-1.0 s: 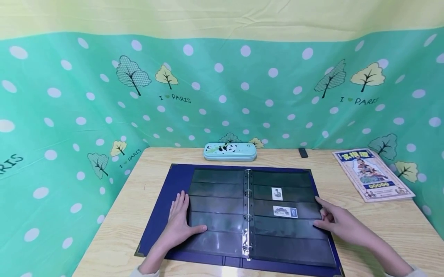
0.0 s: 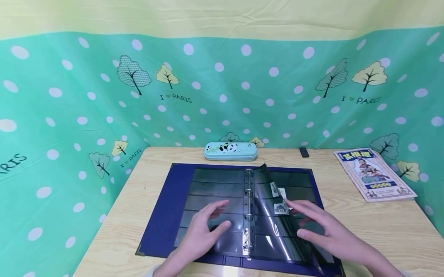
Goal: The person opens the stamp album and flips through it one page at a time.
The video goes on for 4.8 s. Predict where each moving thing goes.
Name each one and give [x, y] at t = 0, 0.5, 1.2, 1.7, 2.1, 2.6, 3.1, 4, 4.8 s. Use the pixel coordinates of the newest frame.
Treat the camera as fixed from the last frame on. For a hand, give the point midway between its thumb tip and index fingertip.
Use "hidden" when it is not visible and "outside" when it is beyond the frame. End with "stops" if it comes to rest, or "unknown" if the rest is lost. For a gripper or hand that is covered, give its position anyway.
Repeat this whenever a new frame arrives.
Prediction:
black album page with two pale stamps: [276, 212] [263, 211] [249, 211] [233, 206] [227, 203] [224, 200] [220, 199] [210, 206] [214, 209]
left hand: [227, 214] [245, 210] [234, 205] [210, 196] [203, 191] [200, 186] [193, 186] [179, 192] [185, 201]
right hand: [290, 216] [278, 216] [286, 204] [299, 200] [303, 213] [303, 218] [303, 218] [302, 216] [305, 191]

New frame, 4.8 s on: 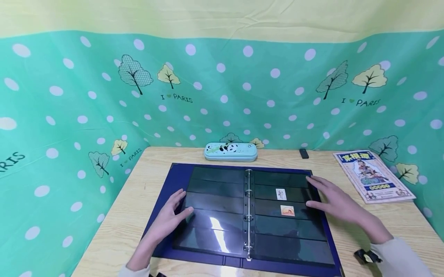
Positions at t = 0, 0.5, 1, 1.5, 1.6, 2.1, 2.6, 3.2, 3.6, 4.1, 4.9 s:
right hand: [305, 192] [303, 187] [304, 192] [303, 192] [303, 192] [302, 193] [303, 193] [311, 198] [313, 204] [315, 208] [311, 208]

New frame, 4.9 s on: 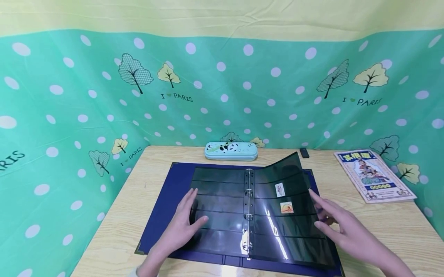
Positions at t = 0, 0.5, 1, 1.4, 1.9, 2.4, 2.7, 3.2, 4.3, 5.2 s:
black album page with orange stamp: [287, 209] [280, 211] [267, 212] [256, 210] [250, 210] [237, 206] [231, 202] [225, 200] [224, 200] [214, 202]
left hand: [199, 203] [216, 208] [231, 209] [233, 202] [233, 204] [213, 197] [206, 193] [200, 190] [199, 189] [181, 189]
right hand: [311, 207] [295, 216] [278, 222] [270, 219] [273, 215] [291, 208] [294, 205] [295, 214] [295, 226] [295, 226]

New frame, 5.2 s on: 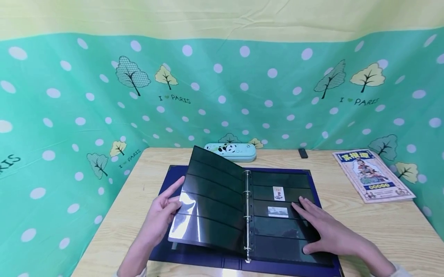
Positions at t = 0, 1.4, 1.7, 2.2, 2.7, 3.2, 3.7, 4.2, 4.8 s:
black album page with orange stamp: [212, 203] [211, 211] stops
left hand: [179, 191] [184, 206] [186, 209] unknown

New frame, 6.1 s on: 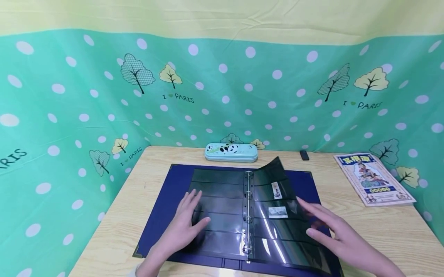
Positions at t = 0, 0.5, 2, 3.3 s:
black album page with portrait and landscape stamps: [281, 212] [264, 212] [227, 204] [211, 207]
left hand: [203, 206] [241, 210] [204, 186] [181, 185]
right hand: [301, 214] [274, 220] [296, 224] [298, 228]

